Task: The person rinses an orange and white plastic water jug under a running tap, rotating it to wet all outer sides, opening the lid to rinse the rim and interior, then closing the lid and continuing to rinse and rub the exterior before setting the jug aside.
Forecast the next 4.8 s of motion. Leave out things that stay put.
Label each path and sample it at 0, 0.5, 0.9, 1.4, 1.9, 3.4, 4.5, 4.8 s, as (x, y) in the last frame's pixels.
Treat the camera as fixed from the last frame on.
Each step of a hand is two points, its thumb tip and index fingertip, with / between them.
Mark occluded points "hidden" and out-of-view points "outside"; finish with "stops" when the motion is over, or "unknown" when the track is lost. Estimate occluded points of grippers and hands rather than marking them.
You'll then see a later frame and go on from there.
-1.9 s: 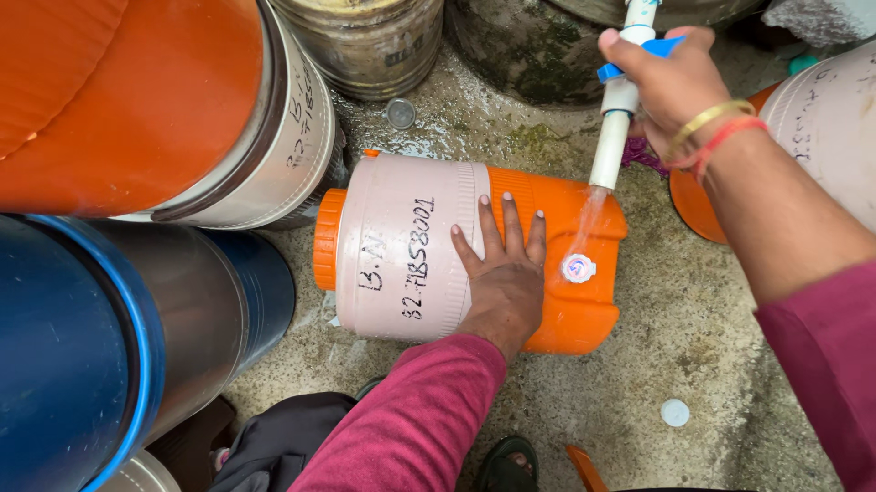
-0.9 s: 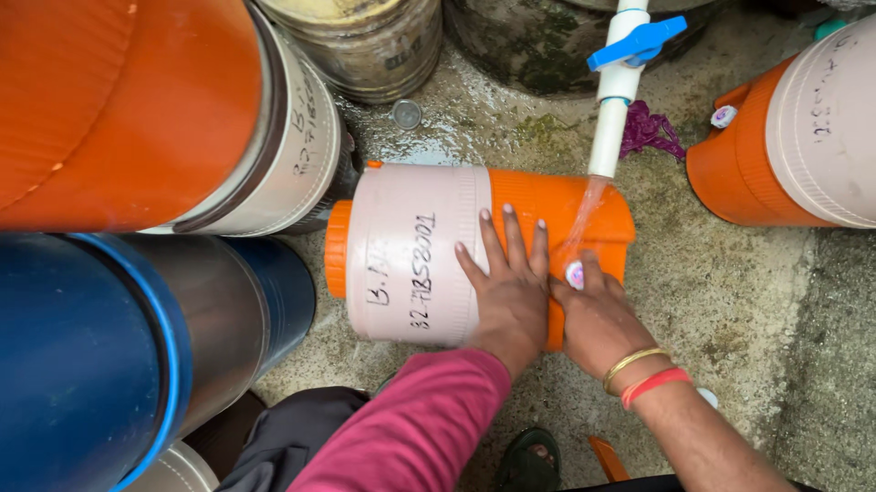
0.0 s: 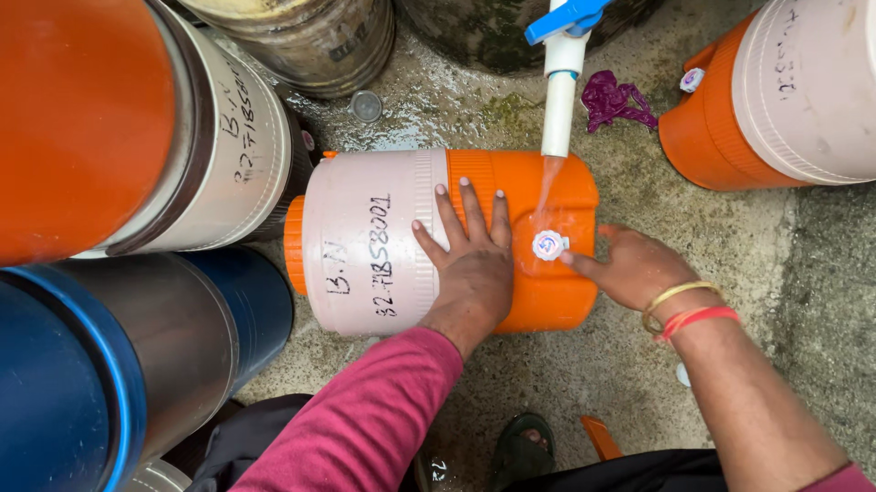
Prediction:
orange and white water jug: (445, 243) (446, 245) (448, 248) (447, 248) (448, 247) (483, 223) (501, 223) (499, 230)
left hand: (484, 263)/(493, 193) (484, 277)/(496, 197) (482, 282)/(496, 203) (482, 292)/(496, 208) (483, 286)/(499, 209) (514, 276)/(429, 157) (482, 296)/(478, 147) (473, 301)/(478, 160)
right hand: (565, 263)/(592, 234) (553, 236)/(588, 223) (566, 249)/(591, 232) (563, 242)/(586, 203) (590, 203)/(594, 165) (512, 256)/(564, 242) (524, 187)/(548, 165) (500, 199)/(512, 155)

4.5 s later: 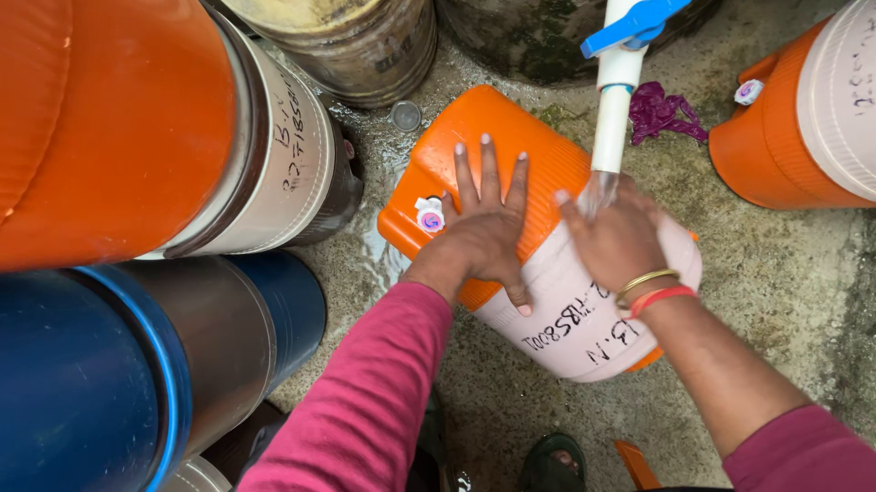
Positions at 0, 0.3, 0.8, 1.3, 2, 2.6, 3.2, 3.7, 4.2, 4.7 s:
orange and white water jug: (539, 236) (537, 244) (536, 247) (529, 250) (524, 272) (516, 268) (522, 265) (529, 266) stops
left hand: (518, 311)/(518, 159) (508, 315)/(518, 172) (519, 324)/(517, 178) (474, 313)/(531, 182) (507, 296)/(559, 205) (503, 356)/(530, 199) (522, 355)/(545, 198) (558, 349)/(546, 184) (555, 347)/(545, 182) (560, 350)/(553, 185)
right hand: (564, 200)/(589, 178) (539, 212)/(552, 167) (552, 246)/(548, 185) (537, 245)/(575, 188) (530, 300)/(585, 250) (531, 262)/(557, 191) (549, 260)/(566, 189) (573, 260)/(572, 191) (570, 246)/(591, 220) (589, 218)/(598, 216)

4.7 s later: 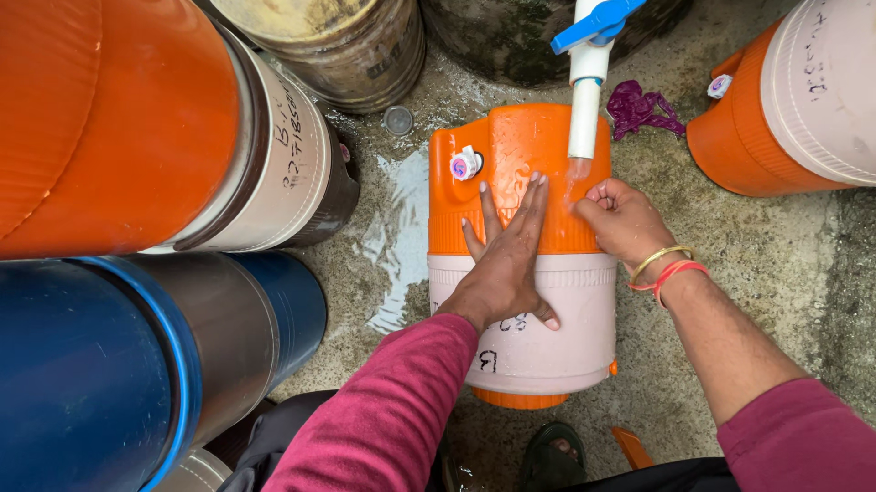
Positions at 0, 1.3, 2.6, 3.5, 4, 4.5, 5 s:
orange and white water jug: (521, 254) (521, 254) (523, 253) (555, 253) (556, 255) (554, 241) (545, 250)
left hand: (552, 335)/(539, 178) (554, 334)/(542, 179) (556, 336)/(547, 181) (598, 317)/(638, 228) (548, 211)/(468, 206) (607, 232)/(600, 176) (525, 221)/(508, 180)
right hand: (575, 210)/(584, 208) (566, 209)/(583, 207) (582, 212)/(589, 206) (651, 167)/(624, 179) (616, 166)/(659, 158) (628, 228)/(686, 256) (538, 241)/(569, 201)

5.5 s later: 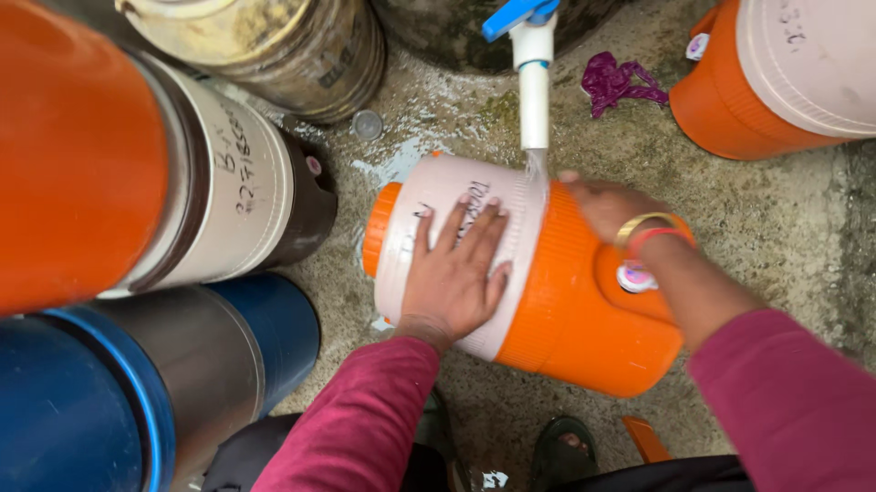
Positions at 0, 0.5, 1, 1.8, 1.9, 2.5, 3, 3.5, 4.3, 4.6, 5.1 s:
orange and white water jug: (527, 271) (531, 262) (504, 266) (503, 264) (496, 248) (511, 232) (503, 246) (495, 253) (520, 239) (517, 239) (537, 230)
left hand: (506, 264)/(504, 213) (501, 223)/(471, 180) (400, 181)/(384, 199) (426, 205)/(339, 216) (435, 204)/(342, 195) (460, 244)/(434, 143) (445, 228)/(497, 148) (477, 202)/(536, 155) (488, 254)/(514, 136) (492, 250)/(518, 138) (531, 220)/(539, 131)
right hand: (555, 174)/(573, 184) (635, 176)/(662, 201) (586, 187)/(583, 201) (583, 200)/(590, 216) (594, 223)/(600, 229) (605, 184)/(635, 162) (542, 235)/(614, 221) (516, 219)/(564, 180) (545, 196)/(587, 158) (523, 262)/(581, 176) (573, 234)/(610, 147)

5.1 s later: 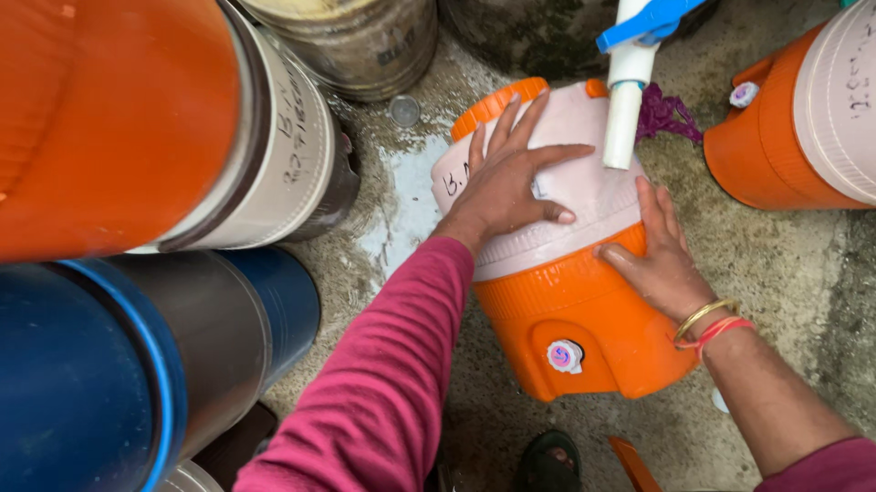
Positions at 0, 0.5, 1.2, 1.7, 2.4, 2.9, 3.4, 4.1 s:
orange and white water jug: (564, 246) (562, 246) (567, 246) (542, 252) (522, 242) (522, 265) stops
left hand: (564, 236)/(588, 150) (567, 236)/(590, 154) (577, 231)/(593, 149) (523, 184)/(496, 146) (532, 212)/(487, 163) (605, 286)/(604, 235) (594, 290)/(595, 266) (537, 167)/(451, 152)
right hand: (596, 255)/(645, 176) (594, 263)/(645, 177) (609, 248)/(648, 176) (537, 245)/(537, 201) (676, 173)/(679, 199) (612, 206)/(624, 192) (602, 230)/(622, 279) (556, 214)/(615, 208)

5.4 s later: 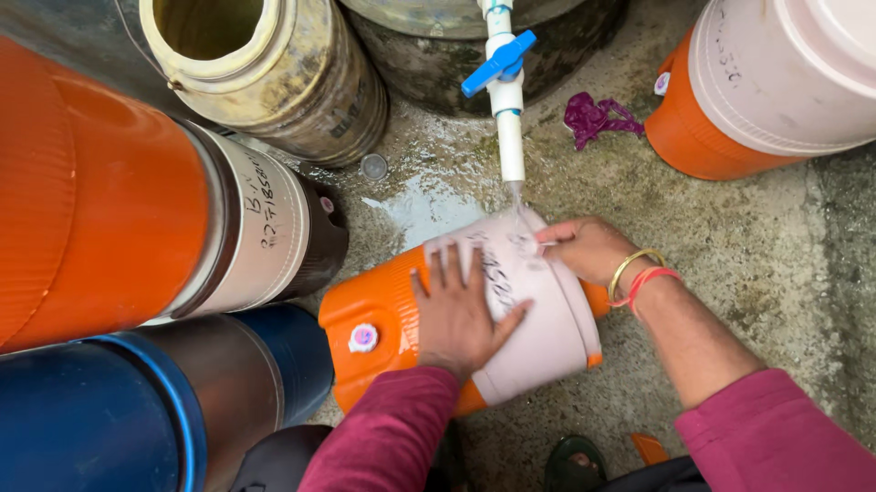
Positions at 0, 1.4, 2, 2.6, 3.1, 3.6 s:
orange and white water jug: (464, 312) (473, 291) (468, 287) (474, 295) stops
left hand: (526, 302)/(467, 247) (512, 228)/(488, 221) (502, 221)/(482, 221) (560, 290)/(533, 230) (469, 225)/(381, 203) (477, 224)/(404, 180)
right hand: (542, 254)/(536, 243) (586, 280)/(592, 261) (566, 319)/(600, 331) (566, 286)/(575, 243) (563, 270)/(565, 230) (559, 272)/(564, 226)

